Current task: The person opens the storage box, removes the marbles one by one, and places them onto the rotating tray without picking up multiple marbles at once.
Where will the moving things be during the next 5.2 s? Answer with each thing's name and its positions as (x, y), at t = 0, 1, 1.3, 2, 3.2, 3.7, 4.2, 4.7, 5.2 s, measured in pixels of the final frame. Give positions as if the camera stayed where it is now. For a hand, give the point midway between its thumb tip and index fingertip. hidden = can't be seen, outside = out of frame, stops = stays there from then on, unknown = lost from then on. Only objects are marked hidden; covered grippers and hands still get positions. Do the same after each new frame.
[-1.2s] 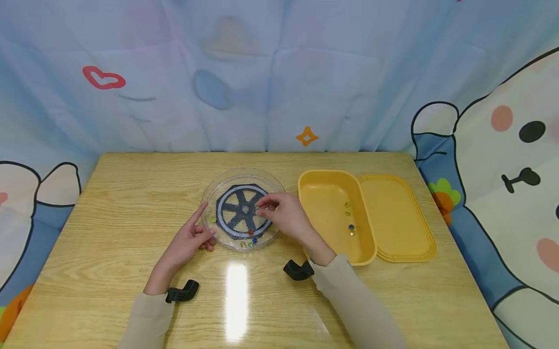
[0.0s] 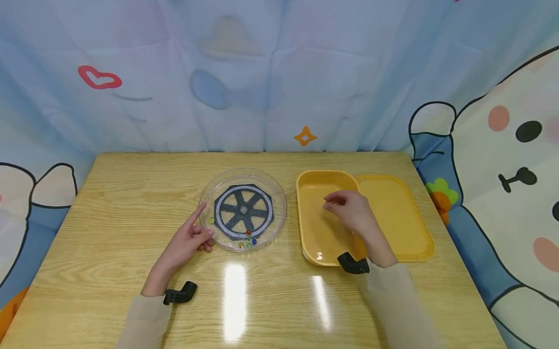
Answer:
yellow-green glass marble: (346, 213) (346, 213) (346, 213) (346, 213) (346, 213) (311, 188) (311, 189) (314, 179) (298, 190)
right hand: (339, 201) (347, 208) (350, 202) (341, 192) (329, 190) (322, 189) (322, 190) (328, 180) (311, 188)

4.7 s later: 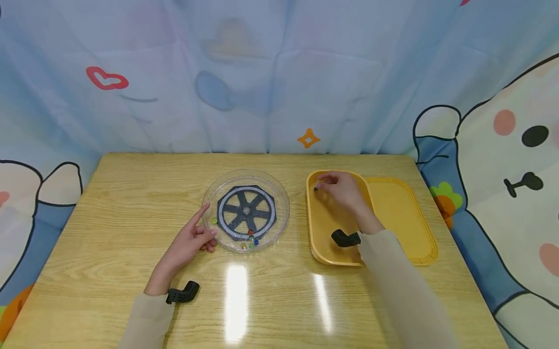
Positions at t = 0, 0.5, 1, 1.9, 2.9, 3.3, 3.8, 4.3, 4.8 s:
yellow-green glass marble: (317, 181) (301, 191) (267, 204) (217, 237) stops
blue glass marble: (316, 189) (316, 189) (316, 189) (316, 189) (313, 188) (312, 188) (313, 188) (310, 174) (276, 188)
right hand: (330, 182) (314, 190) (283, 203) (296, 195) (328, 186) (325, 188) (327, 186) (323, 173) (292, 188)

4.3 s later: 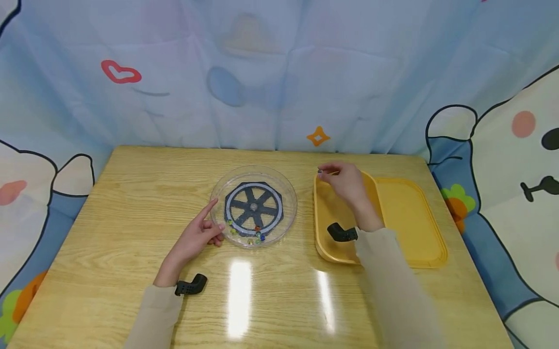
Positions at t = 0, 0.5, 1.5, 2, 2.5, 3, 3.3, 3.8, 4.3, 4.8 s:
blue glass marble: (320, 172) (287, 185) (265, 204) (244, 241) stops
yellow-green glass marble: (358, 193) (358, 193) (358, 193) (358, 193) hidden hidden hidden hidden (328, 190) (321, 188)
right hand: (332, 172) (301, 186) (283, 203) (316, 187) (355, 185) (357, 188) (354, 190) (347, 188) (340, 192) (335, 190)

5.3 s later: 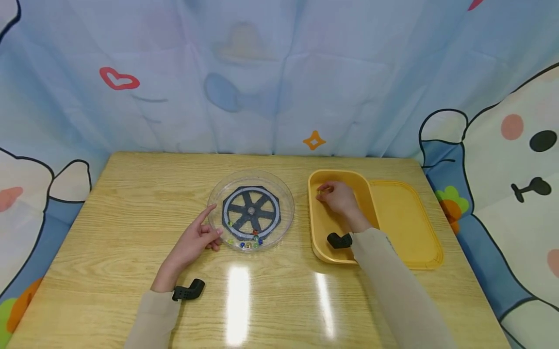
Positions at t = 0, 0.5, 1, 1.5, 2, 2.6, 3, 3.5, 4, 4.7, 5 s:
yellow-green glass marble: (318, 192) (319, 183) (309, 180) (282, 199) (271, 209) (247, 214) stops
right hand: (333, 193) (333, 185) (322, 183) (298, 201) (287, 211) (300, 201) (330, 196) (358, 226) unknown

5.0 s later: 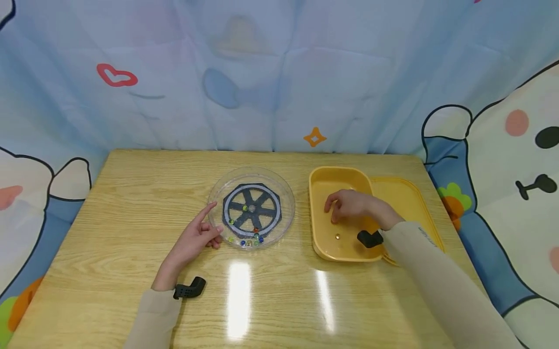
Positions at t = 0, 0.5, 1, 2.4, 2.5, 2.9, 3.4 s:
clear glass marble: (337, 236) (337, 236) (337, 236) (325, 214) (324, 212) (323, 206) (305, 202)
right hand: (344, 216) (349, 233) (346, 232) (340, 212) (340, 211) (340, 205) (323, 203)

